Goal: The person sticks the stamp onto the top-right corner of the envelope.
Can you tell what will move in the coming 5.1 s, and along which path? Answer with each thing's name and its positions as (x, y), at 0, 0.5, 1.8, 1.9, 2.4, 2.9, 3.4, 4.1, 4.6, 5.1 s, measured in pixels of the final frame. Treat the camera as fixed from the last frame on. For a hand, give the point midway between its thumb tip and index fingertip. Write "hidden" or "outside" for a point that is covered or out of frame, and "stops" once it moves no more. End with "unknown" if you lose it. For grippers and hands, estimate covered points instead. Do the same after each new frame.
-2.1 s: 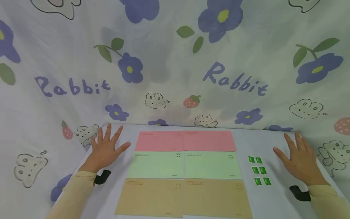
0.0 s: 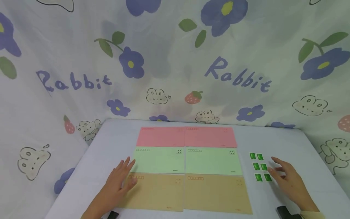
left hand: (129, 171) (131, 179) (136, 189) stops
right hand: (267, 163) (268, 167) (265, 176) (266, 176) (267, 176) (268, 175) (268, 175) (269, 173) (270, 172) (267, 169)

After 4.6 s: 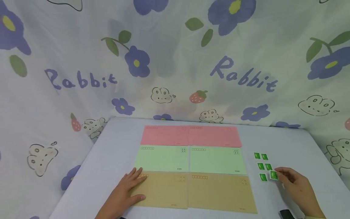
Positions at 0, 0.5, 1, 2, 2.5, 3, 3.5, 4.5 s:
green postage stamp: (273, 175) (271, 173) (264, 172) (246, 171) (238, 172) (228, 171) (218, 172) (205, 172)
right hand: (274, 172) (272, 169) (265, 169) (245, 168) (236, 169) (227, 169) (216, 169) (201, 170)

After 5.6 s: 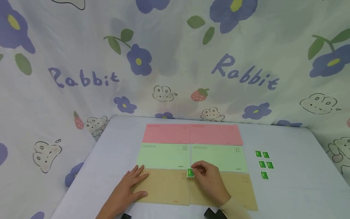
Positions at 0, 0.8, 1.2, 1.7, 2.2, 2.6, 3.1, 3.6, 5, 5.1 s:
green postage stamp: (191, 173) (185, 174) stops
right hand: (186, 171) (180, 172) (180, 172) (179, 173) (180, 174) (180, 174) (180, 173) (180, 173) (179, 176) (179, 176)

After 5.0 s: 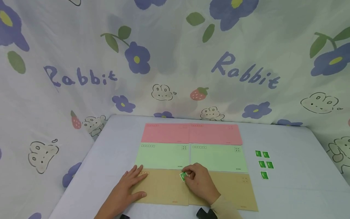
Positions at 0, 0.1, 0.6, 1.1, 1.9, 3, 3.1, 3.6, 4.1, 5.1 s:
left hand: (141, 186) (141, 185) (141, 185) (141, 185) (141, 186) (140, 184) (141, 184) (151, 188) (164, 186) (189, 182)
right hand: (178, 176) (178, 176) (177, 176) (177, 177) (177, 176) (200, 167) (202, 167) (217, 166) (230, 166) (252, 164)

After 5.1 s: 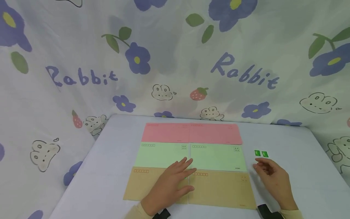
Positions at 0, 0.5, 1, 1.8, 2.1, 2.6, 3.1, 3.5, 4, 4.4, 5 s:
left hand: (189, 181) (203, 184) (211, 188) (210, 193) (210, 194) unknown
right hand: (251, 163) (257, 164) (259, 167) (261, 170) stops

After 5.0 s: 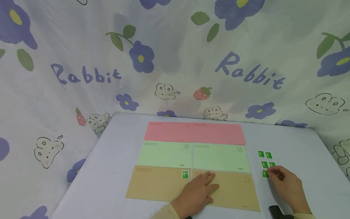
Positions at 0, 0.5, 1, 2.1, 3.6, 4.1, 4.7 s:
green postage stamp: (266, 174) (266, 173) (267, 173) (261, 174) (251, 177) (249, 178) (247, 180)
right hand: (266, 172) (266, 170) (266, 169) (259, 171) (250, 174) (248, 175) (245, 177)

